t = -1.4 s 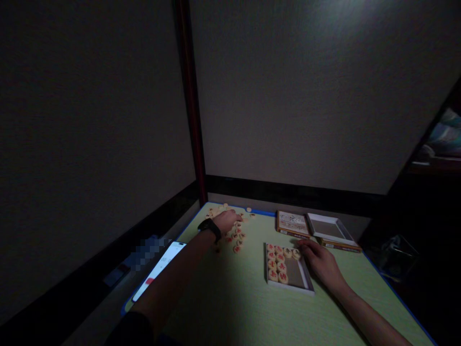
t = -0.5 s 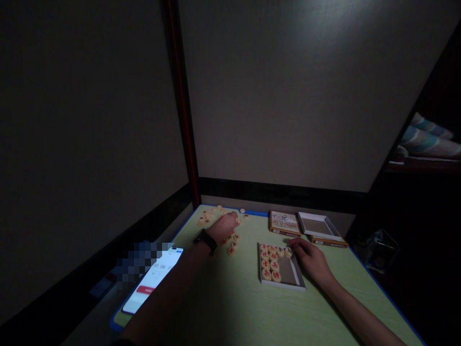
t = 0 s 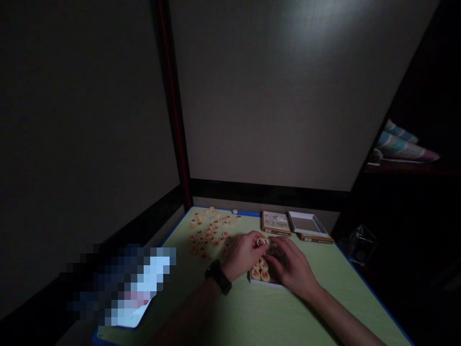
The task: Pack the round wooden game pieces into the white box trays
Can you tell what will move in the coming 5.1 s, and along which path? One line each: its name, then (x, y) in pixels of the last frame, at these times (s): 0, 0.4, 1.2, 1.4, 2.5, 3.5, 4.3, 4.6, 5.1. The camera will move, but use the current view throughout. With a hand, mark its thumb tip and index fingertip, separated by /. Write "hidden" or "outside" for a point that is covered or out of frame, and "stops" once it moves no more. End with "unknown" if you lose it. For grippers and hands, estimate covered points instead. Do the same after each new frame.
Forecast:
round wooden piece with black character: (263, 242) (276, 257) (271, 262) hidden hidden hidden hidden hidden hidden
round wooden piece with black character: hidden (254, 243) (252, 244) (255, 247) (272, 255) (270, 261) stops
left hand: (266, 245)/(266, 243) (261, 246)/(262, 243) (254, 249)/(258, 240) (255, 251)/(259, 246) (265, 257)/(268, 248) (258, 247)/(262, 248) (214, 225)/(220, 220) (202, 226)/(207, 219) (203, 222)/(206, 218)
right hand: (271, 254)/(268, 241) (279, 260)/(272, 258) (282, 264)/(271, 258) (280, 263)/(271, 258) (284, 258)/(274, 257) (274, 262)/(271, 258) (283, 251)/(278, 243) (285, 250)/(279, 243) (283, 252)/(276, 246)

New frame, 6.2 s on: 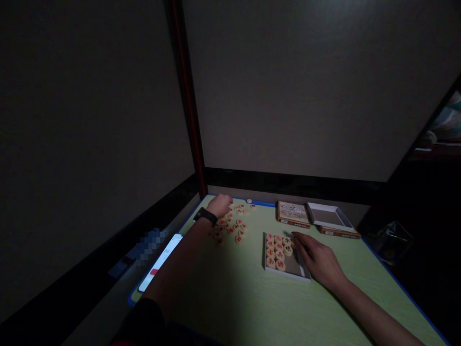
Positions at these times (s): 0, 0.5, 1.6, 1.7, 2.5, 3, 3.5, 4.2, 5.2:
round wooden piece with black character: hidden hidden (265, 207) (275, 214) (296, 249) (294, 254) hidden hidden hidden
round wooden piece with black character: hidden hidden hidden hidden (281, 233) (280, 235) (282, 237) (286, 240) (292, 247)
left hand: (228, 208)/(232, 205) (230, 211)/(231, 208) (264, 209)/(266, 208) (276, 218)/(278, 212) (288, 237)/(279, 230) (285, 242)/(282, 234) (286, 243)/(284, 236) (289, 246)/(286, 239) (299, 253)/(292, 245)
right hand: (298, 242)/(291, 235) (296, 243)/(289, 236) (299, 240)/(292, 232) (299, 240)/(295, 229) (296, 249)/(294, 253) (298, 256)/(296, 258) (299, 256)/(296, 252) (299, 254)/(295, 251) (297, 250)/(289, 247)

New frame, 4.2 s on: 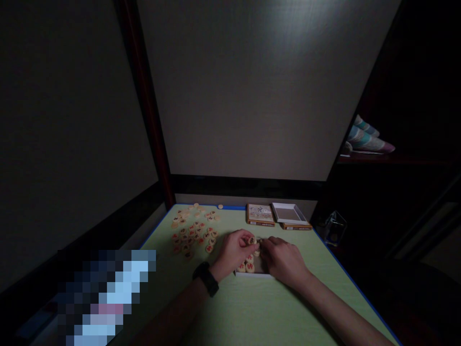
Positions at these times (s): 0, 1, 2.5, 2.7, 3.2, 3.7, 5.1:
round wooden piece with black character: (254, 241) (259, 247) (262, 252) (263, 252) (263, 252) (263, 252) hidden
left hand: (257, 247)/(254, 241) (265, 252)/(259, 245) (248, 246)/(253, 249) (228, 228)/(232, 228) (204, 241)/(209, 234) (203, 238)/(206, 236) (211, 219)/(213, 217)
right hand: (266, 253)/(263, 251) (264, 249)/(257, 248) (264, 251)/(265, 252) (264, 240)/(267, 249) stops

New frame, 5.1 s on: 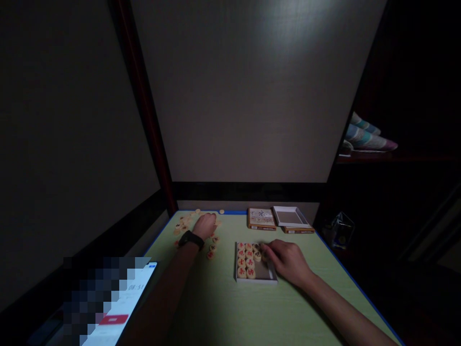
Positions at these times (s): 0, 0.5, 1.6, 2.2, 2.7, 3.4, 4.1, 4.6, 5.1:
round wooden piece with black character: hidden (260, 240) (263, 268) (265, 272) (261, 268) (260, 268) hidden hidden hidden
left hand: (213, 224)/(214, 222) (262, 248)/(263, 237) (249, 253)/(249, 246) (248, 254)/(251, 248) (249, 255)/(251, 248) (247, 255)/(253, 250) (249, 257)/(254, 248) (249, 257)/(253, 249) (257, 262)/(252, 258)
right hand: (264, 246)/(268, 256) (265, 250)/(261, 235) (264, 273)/(263, 270) (272, 273)/(262, 270) (268, 271)/(267, 276) (263, 269)/(257, 265) (267, 267)/(260, 265) (268, 267)/(262, 267) (265, 261)/(253, 255)

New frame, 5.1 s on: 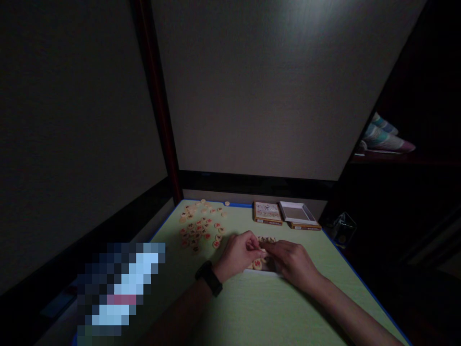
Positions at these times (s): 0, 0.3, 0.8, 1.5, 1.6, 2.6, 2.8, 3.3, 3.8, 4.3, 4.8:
round wooden piece with black character: (261, 246) (267, 255) stops
left hand: (263, 255)/(258, 250) (261, 246)/(258, 246) (254, 240)/(255, 246) (255, 240)/(255, 246) (254, 240)/(255, 246) (254, 243)/(256, 248) (254, 242)/(256, 248) (252, 239)/(253, 245) (212, 209)/(216, 214) (200, 229)/(203, 227) (203, 233)/(207, 228)
right hand: (271, 254)/(258, 247) (273, 257)/(263, 257) (270, 260)/(259, 256) (270, 261)/(260, 256) (271, 260)/(260, 255) (274, 259)/(266, 254) (278, 255)/(273, 250) (274, 261)/(269, 256) (275, 238)/(277, 248) (278, 232)/(280, 244) (275, 234)/(277, 247)

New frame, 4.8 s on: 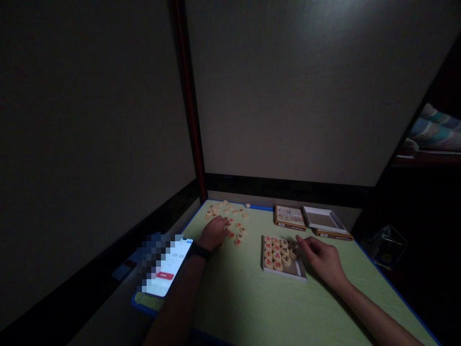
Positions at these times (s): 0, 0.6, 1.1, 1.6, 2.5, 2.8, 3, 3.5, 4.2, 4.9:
round wooden piece with black character: hidden hidden (242, 228) (251, 234) (276, 249) (276, 246) (281, 251) (294, 259) (295, 265) hidden
round wooden piece with black character: hidden hidden hidden hidden hidden hidden (277, 246) (275, 242) (277, 243) (301, 259)
left hand: (226, 231)/(229, 227) (232, 223)/(234, 221) (244, 231)/(245, 226) (243, 230)/(241, 225) (288, 262)/(274, 243) (282, 257)/(274, 241) (276, 256)/(279, 249) (274, 248)/(273, 241) (276, 248)/(274, 245) (231, 254)/(227, 241)
right hand: (297, 238)/(301, 252) (296, 239)/(300, 253) (295, 240)/(298, 253) (295, 240)/(298, 254) (283, 259)/(275, 249) (283, 260)/(274, 249) (281, 252)/(279, 253) (298, 255)/(294, 257) (301, 254)/(298, 260) (305, 260)/(296, 260)

